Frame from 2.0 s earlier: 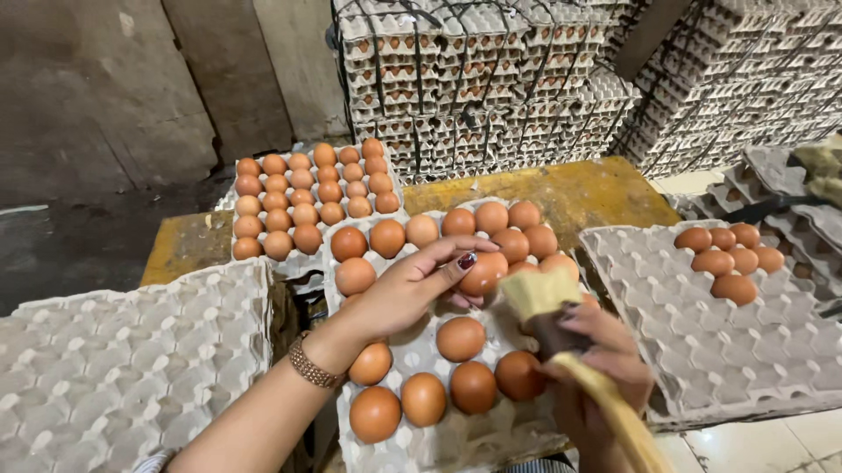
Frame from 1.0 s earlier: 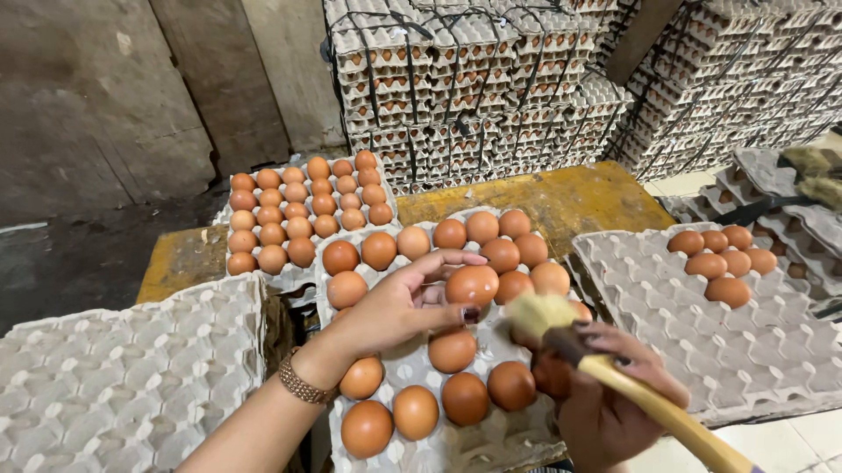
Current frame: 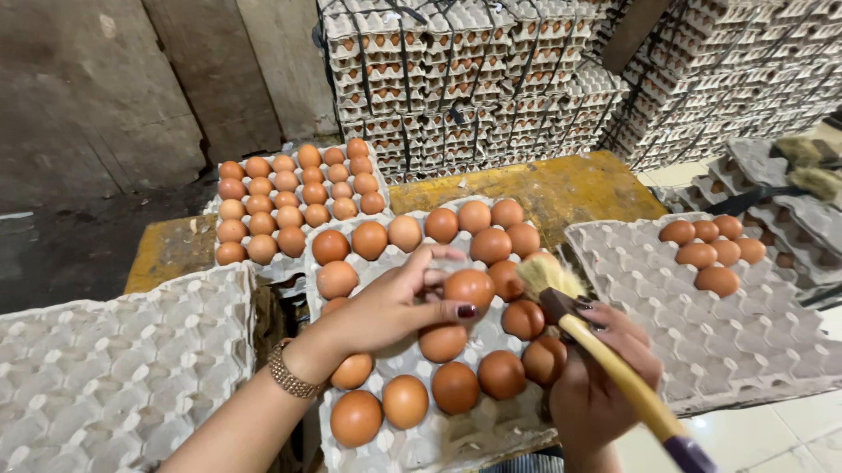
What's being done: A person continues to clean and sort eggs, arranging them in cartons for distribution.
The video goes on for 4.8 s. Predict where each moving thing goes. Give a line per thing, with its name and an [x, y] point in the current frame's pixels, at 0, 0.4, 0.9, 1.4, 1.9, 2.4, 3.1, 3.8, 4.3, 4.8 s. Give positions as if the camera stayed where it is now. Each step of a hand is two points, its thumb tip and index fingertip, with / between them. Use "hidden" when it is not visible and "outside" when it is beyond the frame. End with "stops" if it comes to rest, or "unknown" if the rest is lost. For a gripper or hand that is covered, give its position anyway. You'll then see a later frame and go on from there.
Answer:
wooden paintbrush with purple tip: [613, 365] [635, 377] [648, 376] [629, 364] [572, 393] [556, 384] [654, 368] [623, 333] [598, 346] [625, 366]
brown egg: [467, 292] [485, 331] stops
brown egg: [442, 340] [442, 340] [442, 340] [439, 338] [458, 287] [454, 282] [461, 297] [458, 291] stops
left hand: [467, 313]/[465, 264] [470, 331]/[491, 312] [454, 347]/[444, 334] [424, 343]/[439, 312] [448, 288]/[457, 275] [439, 297]/[442, 255] [439, 305]/[453, 244] [451, 306]/[477, 265] [447, 324]/[449, 271] [458, 325]/[465, 261]
right hand: [580, 335]/[608, 341] [579, 334]/[606, 339] [580, 337]/[613, 340] [564, 333]/[593, 334] [533, 370]/[549, 362] [514, 343]/[505, 317] [592, 336]/[629, 337] [533, 324]/[555, 299] [493, 329]/[514, 308] [524, 309]/[553, 299]

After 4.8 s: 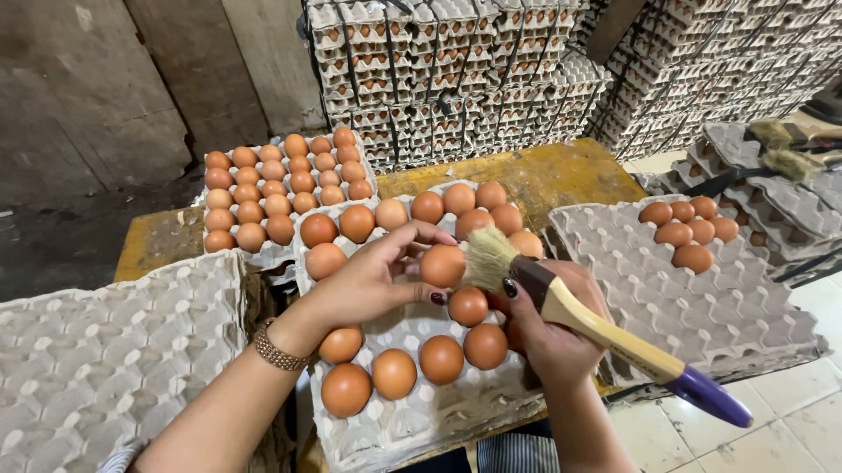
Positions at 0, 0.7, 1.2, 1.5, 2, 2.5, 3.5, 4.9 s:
wooden paintbrush with purple tip: [603, 331] [574, 332] [609, 307] [610, 306] [608, 306] [605, 303] [608, 305] [629, 296]
brown egg: [442, 265] [422, 267] [432, 264] [435, 266] [450, 269] [448, 269] [457, 270] [457, 270]
left hand: [446, 299]/[452, 239] [441, 308]/[430, 252] [438, 287]/[460, 246] [440, 283]/[458, 251] [445, 288]/[464, 259] [443, 283]/[452, 260] [440, 286]/[454, 258] [453, 315]/[439, 262]
right hand: [509, 283]/[536, 272] [491, 299]/[497, 289] [532, 271]/[537, 262] [533, 276]/[535, 266] [532, 274]/[535, 266] [528, 275]/[534, 262] [530, 273]/[535, 265] [571, 286]/[569, 271]

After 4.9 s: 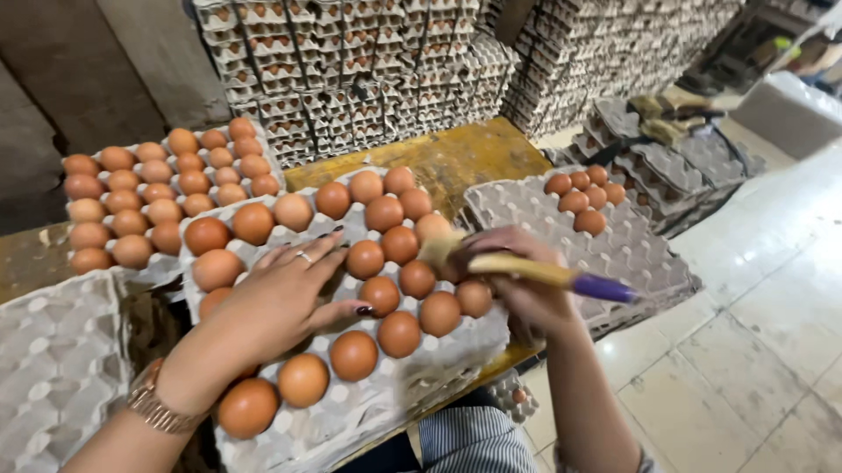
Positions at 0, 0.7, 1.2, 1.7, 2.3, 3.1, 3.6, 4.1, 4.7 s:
wooden paintbrush with purple tip: [524, 267] [594, 191] [582, 172] [551, 161] [589, 171] [631, 169] [624, 161] [659, 161] [651, 217]
left hand: [360, 309]/[343, 256] [351, 331]/[343, 250] [350, 333]/[341, 251] [357, 331]/[346, 248] stops
right hand: [473, 263]/[469, 249] [568, 196]/[582, 221] [577, 183]/[584, 189] [534, 180]/[552, 189] [568, 180]/[578, 205] [606, 188]/[625, 198] [606, 174]/[622, 186] [640, 164]/[651, 174] [642, 218]/[644, 207]

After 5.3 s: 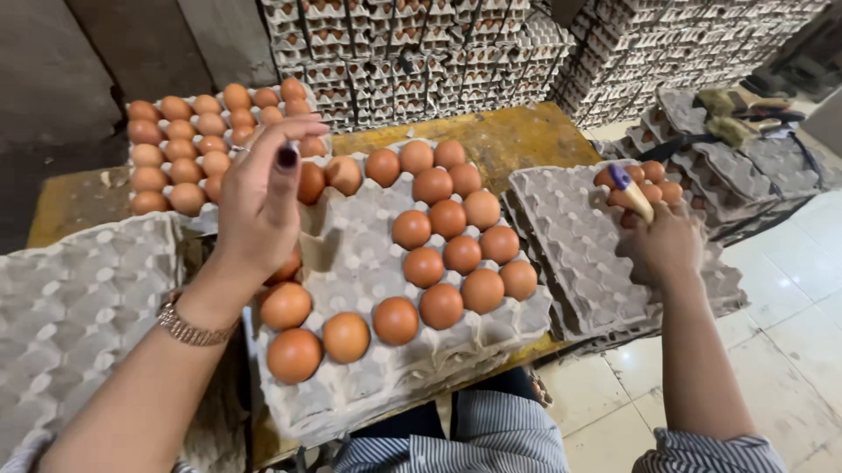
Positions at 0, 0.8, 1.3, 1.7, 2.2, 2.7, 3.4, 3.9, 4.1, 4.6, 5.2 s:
wooden paintbrush with purple tip: [637, 201] [438, 108] [411, 133] [475, 105] [471, 135] [462, 167] [459, 134] [486, 127] [460, 127] [456, 125] [455, 154]
brown egg: [634, 219] [386, 151] [347, 169] [345, 173] [353, 186] [340, 185] [344, 174] [342, 171] [340, 180] [332, 188] [349, 187]
left hand: [286, 152]/[324, 134] [378, 214]/[350, 142] [362, 203]/[329, 152] [357, 200]/[336, 149] [366, 208]/[354, 156] [366, 206]/[344, 150] [354, 202]/[328, 146] [355, 200]/[331, 142] [355, 205]/[333, 151] [332, 205]/[322, 137] [363, 206]/[335, 123]
right hand: [638, 220]/[644, 201] [398, 154]/[398, 115] [374, 140]/[353, 123] [408, 168]/[430, 113] [404, 144]/[428, 124] [389, 176]/[401, 158] [415, 132]/[430, 120] [416, 135]/[435, 113] [412, 152]/[426, 127] [416, 138]/[429, 122] [396, 160]/[411, 146]

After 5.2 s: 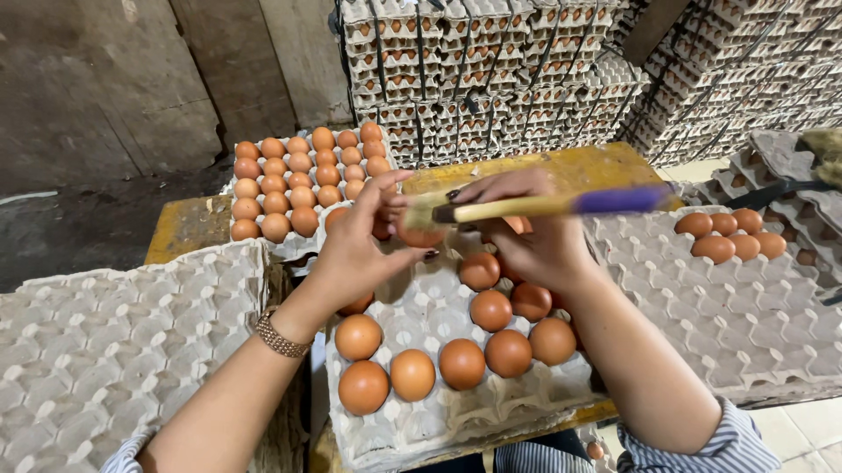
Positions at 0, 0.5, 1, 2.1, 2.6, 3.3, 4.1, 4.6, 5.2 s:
wooden paintbrush with purple tip: [529, 206] [506, 199] [579, 163] [770, 243] [724, 226] [465, 190] [548, 174] [516, 221] [524, 237]
brown egg: [420, 229] [426, 230] [428, 233] [460, 240] stops
brown egg: [713, 248] [713, 248] [713, 248] [713, 248] [704, 250] [423, 211] [412, 233] [404, 229] [407, 227]
left hand: [433, 249]/[413, 172] [434, 256]/[409, 177] [439, 256]/[429, 210] [391, 197]/[399, 184] [394, 202]/[400, 191] [424, 257]/[413, 183] [439, 268]/[421, 204] [433, 265]/[404, 203] [433, 263]/[404, 196]
right hand: [470, 210]/[486, 197] [484, 200]/[485, 188] [507, 170]/[539, 152] [752, 267]/[761, 252] [710, 243]/[739, 252] [454, 226]/[455, 205] [485, 172]/[497, 177] [450, 232]/[440, 222] [458, 243]/[460, 227]

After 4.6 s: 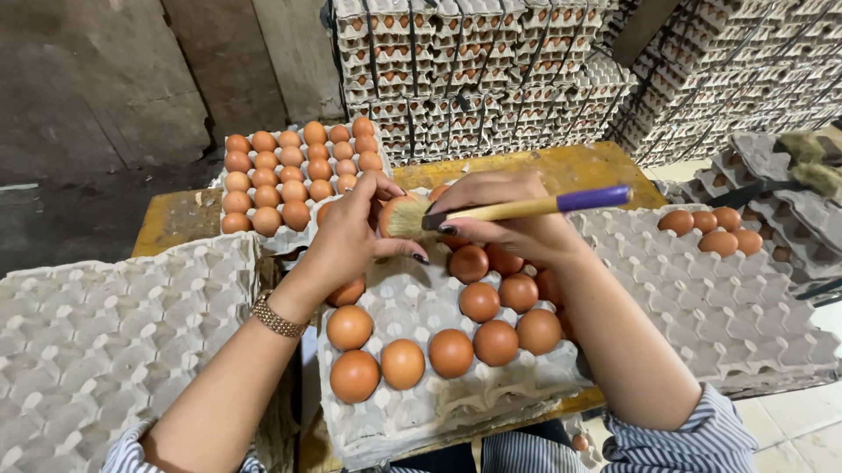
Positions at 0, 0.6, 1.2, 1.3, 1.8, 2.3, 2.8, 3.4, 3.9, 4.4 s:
wooden paintbrush with purple tip: [507, 210] [514, 227] [518, 221] [510, 223] [513, 217] [503, 231] [498, 234] [510, 223] [497, 234] [511, 220]
left hand: [426, 255]/[399, 194] [426, 253]/[398, 188] [431, 262]/[416, 207] [433, 262]/[418, 205] [433, 253]/[412, 190] [420, 252]/[415, 197] [416, 251]/[402, 161] [412, 243]/[402, 154] stops
right hand: [443, 221]/[434, 211] [451, 232]/[453, 217] [451, 235]/[451, 224] [449, 222]/[458, 208] [453, 214]/[460, 203] [438, 234]/[444, 216] [434, 232]/[449, 213] [444, 221]/[455, 208] [436, 221]/[447, 210] [442, 212]/[452, 201]

